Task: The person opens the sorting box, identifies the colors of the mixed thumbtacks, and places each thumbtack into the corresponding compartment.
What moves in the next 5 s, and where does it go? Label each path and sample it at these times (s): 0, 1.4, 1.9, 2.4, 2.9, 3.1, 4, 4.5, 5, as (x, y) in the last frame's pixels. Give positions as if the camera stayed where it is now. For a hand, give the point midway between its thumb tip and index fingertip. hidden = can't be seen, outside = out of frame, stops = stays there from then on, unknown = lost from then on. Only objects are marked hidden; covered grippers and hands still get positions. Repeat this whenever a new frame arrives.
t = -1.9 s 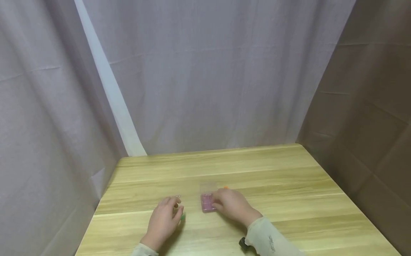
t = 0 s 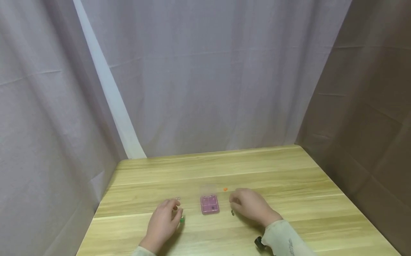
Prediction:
black thumbtack: (231, 203) (215, 206) (215, 208) (215, 208) (215, 208) (215, 208) (215, 208) hidden hidden
black thumbtack: (232, 211) (232, 211) (232, 211) (232, 211) (231, 212) (231, 212) (223, 205) (218, 201) (215, 205)
right hand: (237, 203) (222, 205) (231, 203) (238, 206) (237, 210) (237, 211) unknown

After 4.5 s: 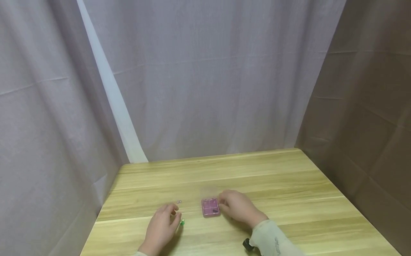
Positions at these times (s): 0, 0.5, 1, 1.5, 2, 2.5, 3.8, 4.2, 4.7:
black thumbtack: (233, 218) (233, 218) (233, 218) (233, 218) (233, 218) (231, 218) (219, 204) (215, 208) (214, 207)
right hand: (225, 204) (221, 207) (221, 207) (233, 201) (238, 212) (237, 216) (224, 205) (220, 207) (220, 205)

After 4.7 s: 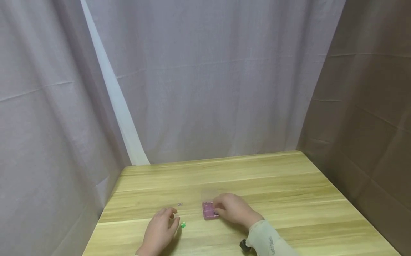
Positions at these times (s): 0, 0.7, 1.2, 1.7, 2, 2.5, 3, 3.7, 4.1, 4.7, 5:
green thumbtack: hidden (182, 223) (182, 226) (182, 225) (181, 219) (192, 211) (206, 212) (207, 214) stops
left hand: (186, 214) (190, 221) (191, 226) (190, 225) (190, 220) (200, 211) (213, 212) (215, 212) (197, 216) (190, 225) (189, 224)
right hand: (221, 207) (234, 203) (236, 204) stops

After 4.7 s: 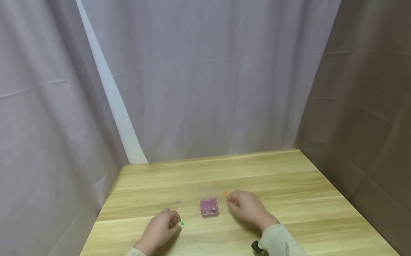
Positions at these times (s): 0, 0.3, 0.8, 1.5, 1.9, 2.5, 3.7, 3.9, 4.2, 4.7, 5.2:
green thumbtack: (179, 223) (178, 223) (179, 219) (193, 206) (200, 208) (205, 210) (205, 211) (205, 211) (205, 211) (205, 211) hidden
green thumbtack: (182, 222) (182, 222) (182, 222) hidden hidden hidden (183, 221) (182, 220) (181, 218) (194, 209) (204, 211)
left hand: (188, 223) (187, 222) (186, 219) (200, 207) (208, 207) (211, 208) (190, 219) (190, 220) (190, 218) (202, 210) (212, 210)

